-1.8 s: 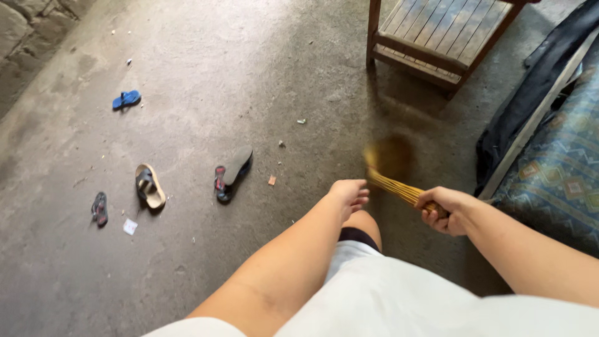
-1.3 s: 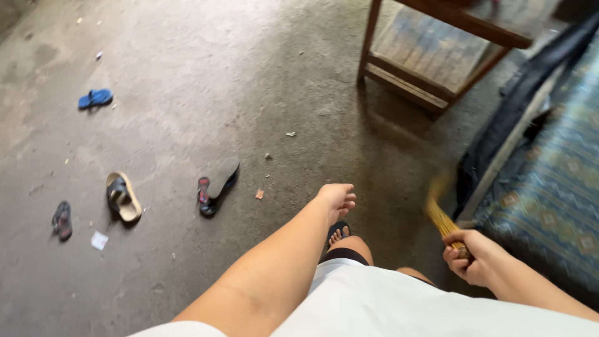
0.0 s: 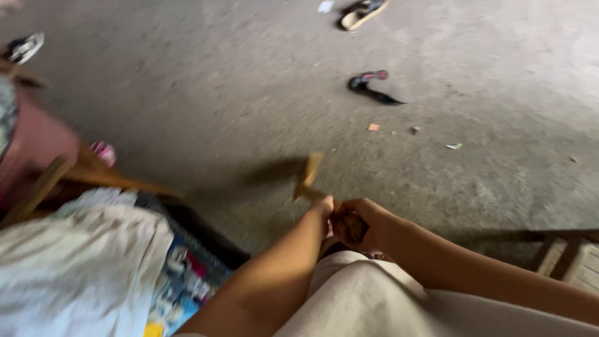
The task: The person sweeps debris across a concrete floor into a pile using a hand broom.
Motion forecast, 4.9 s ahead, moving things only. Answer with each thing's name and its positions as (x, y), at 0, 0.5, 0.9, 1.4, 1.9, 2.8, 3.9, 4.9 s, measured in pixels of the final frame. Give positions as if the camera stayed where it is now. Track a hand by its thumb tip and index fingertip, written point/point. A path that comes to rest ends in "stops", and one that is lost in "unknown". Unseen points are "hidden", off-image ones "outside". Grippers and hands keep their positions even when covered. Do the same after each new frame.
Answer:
straw hand broom: (312, 187) (401, 173) (326, 185) (310, 192) (283, 168) (335, 131) (318, 116) (318, 87)
left hand: (331, 198)/(337, 209) (309, 228)/(314, 231) (302, 234)/(306, 237) (266, 230)/(274, 234) (272, 217)/(274, 222) (258, 214)/(265, 222) (279, 173)/(284, 178) (277, 158)/(277, 163)
right hand: (338, 211)/(337, 216) (429, 183)/(433, 185) (351, 213)/(354, 220) (350, 202)/(349, 201) (313, 190)/(316, 196) (325, 164)/(327, 165) (345, 131)/(346, 137) (306, 118)/(314, 119)

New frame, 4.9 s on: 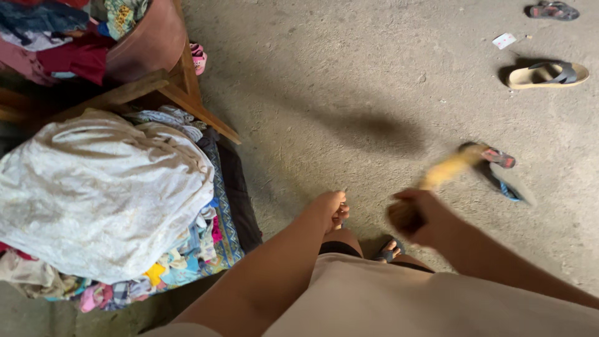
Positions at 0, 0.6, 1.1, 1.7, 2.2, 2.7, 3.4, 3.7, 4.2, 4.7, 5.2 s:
straw hand broom: (438, 178) (333, 168) (367, 131) (394, 141) (519, 156) outside outside outside (283, 170) (370, 156) (381, 106)
black flip-flop with red and blue print: (491, 155) (491, 155) (491, 155) (491, 155) (528, 158) outside hidden hidden hidden hidden hidden
grey-soled flip-flop with blue strap: (510, 184) (510, 184) (510, 184) (510, 184) (505, 190) outside hidden hidden hidden hidden hidden
left hand: (342, 197)/(338, 200) (291, 169)/(289, 179) (319, 162)/(316, 171) (364, 161)/(362, 166) (445, 166)/(441, 171) (474, 167)/(471, 172) (432, 162)/(427, 167) (391, 171)/(386, 177) (306, 179)/(312, 190) (287, 177)/(292, 185) (294, 155)/(300, 166)
right hand: (400, 197)/(408, 204) (375, 192)/(369, 197) (374, 158)/(373, 164) (419, 160)/(415, 168) (561, 189)/(547, 194) outside outside (551, 175)/(551, 182) (324, 182)/(326, 192) (426, 176)/(423, 174) (377, 138)/(380, 142)

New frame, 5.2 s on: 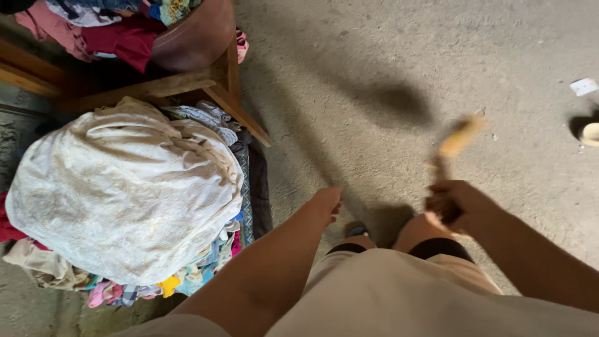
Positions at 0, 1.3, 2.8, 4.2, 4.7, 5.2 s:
straw hand broom: (449, 154) (502, 111) (270, 78) (381, 84) outside (506, 118)
left hand: (338, 188)/(342, 201) (367, 132)/(372, 143) (321, 103)/(319, 112) (360, 88)/(357, 93) (451, 95)/(445, 104) (505, 100)/(494, 109)
right hand: (436, 189)/(439, 194) (455, 122)/(446, 134) (317, 104)/(318, 114) (418, 118)/(414, 124) (583, 157)/outside (567, 166)/(551, 165)

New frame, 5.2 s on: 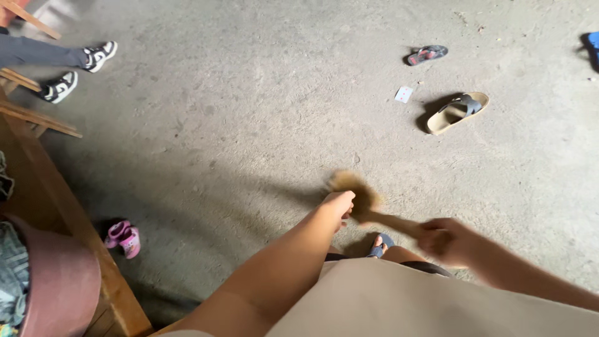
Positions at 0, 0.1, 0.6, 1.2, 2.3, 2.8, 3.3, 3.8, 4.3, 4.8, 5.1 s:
straw hand broom: (365, 206) (407, 199) (405, 155) (406, 156) (308, 158) (264, 118) (273, 136) (473, 144) (420, 51) (557, 76) (416, 58)
left hand: (352, 195)/(351, 205) (346, 198)/(346, 205) (353, 197)/(353, 205) (315, 184)/(313, 193) (226, 185)/(229, 192) (246, 161)/(248, 168) (259, 154)/(262, 160) (331, 131)/(327, 136) (371, 112)/(369, 116) (353, 114)/(353, 120) (350, 128)/(352, 134)
right hand: (432, 224)/(422, 228) (471, 217)/(459, 216) (426, 198)/(433, 202) (452, 164)/(447, 166) (347, 169)/(344, 173) (293, 146)/(293, 154) (304, 143)/(302, 152) (487, 136)/(492, 130) (461, 78)/(454, 86) (508, 81)/(521, 85) (420, 91)/(421, 100)

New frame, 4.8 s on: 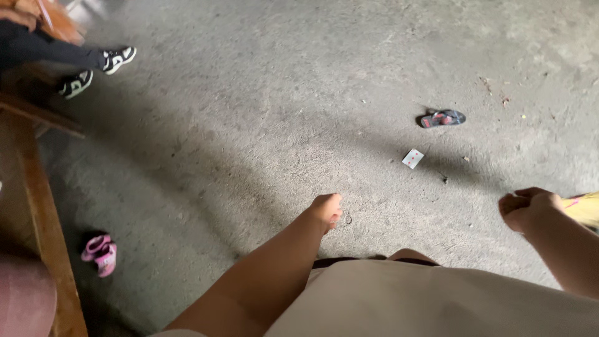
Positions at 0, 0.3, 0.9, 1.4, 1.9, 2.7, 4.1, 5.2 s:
straw hand broom: (573, 208) (413, 162) (401, 201) (242, 195) (291, 203) (114, 268) (271, 126) (246, 82)
left hand: (340, 198)/(339, 205) (335, 212)/(336, 218) (285, 229)/(288, 238) (242, 233)/(243, 241) (189, 243)/(194, 248) (188, 243)/(198, 252) (282, 153)/(286, 164) (263, 120)/(266, 134)
right hand: (517, 195)/(531, 204) (412, 200)/(412, 209) (435, 212)/(435, 217) (289, 225)/(291, 234) (328, 214)/(326, 222) (174, 254)/(184, 257) (303, 154)/(301, 163) (265, 112)/(263, 117)

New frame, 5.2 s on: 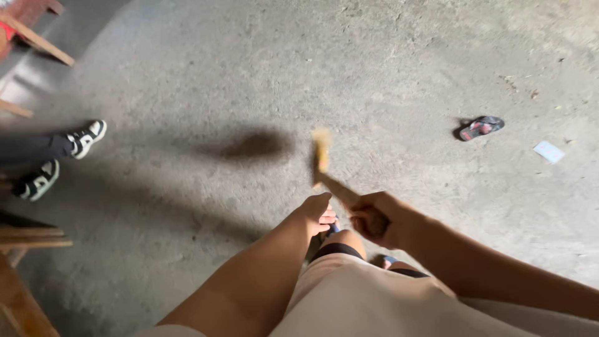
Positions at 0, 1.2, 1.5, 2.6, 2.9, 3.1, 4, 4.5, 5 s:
straw hand broom: (324, 170) (337, 148) (415, 185) (474, 174) outside outside (465, 144) (426, 96) (439, 129)
small black flip-flop with red print: (480, 128) (480, 128) (480, 128) (480, 128) (480, 128) (480, 128) (488, 117) (496, 90) (496, 90)
white playing card: (548, 152) (548, 152) (548, 152) (548, 152) (580, 147) (595, 142) stops
left hand: (331, 195)/(334, 208) (349, 168)/(349, 181) (390, 180)/(386, 192) (475, 172)/(468, 183) (464, 165)/(455, 177) (460, 158)/(450, 170) (378, 140)/(375, 152) (385, 122)/(384, 134) (362, 124)/(362, 137)
right hand: (361, 202)/(361, 210) (381, 176)/(374, 185) (491, 209)/(487, 216) (562, 196)/(553, 203) outside (598, 140)/outside (514, 158)/(521, 161) (445, 129)/(447, 134) (478, 146)/(478, 149)

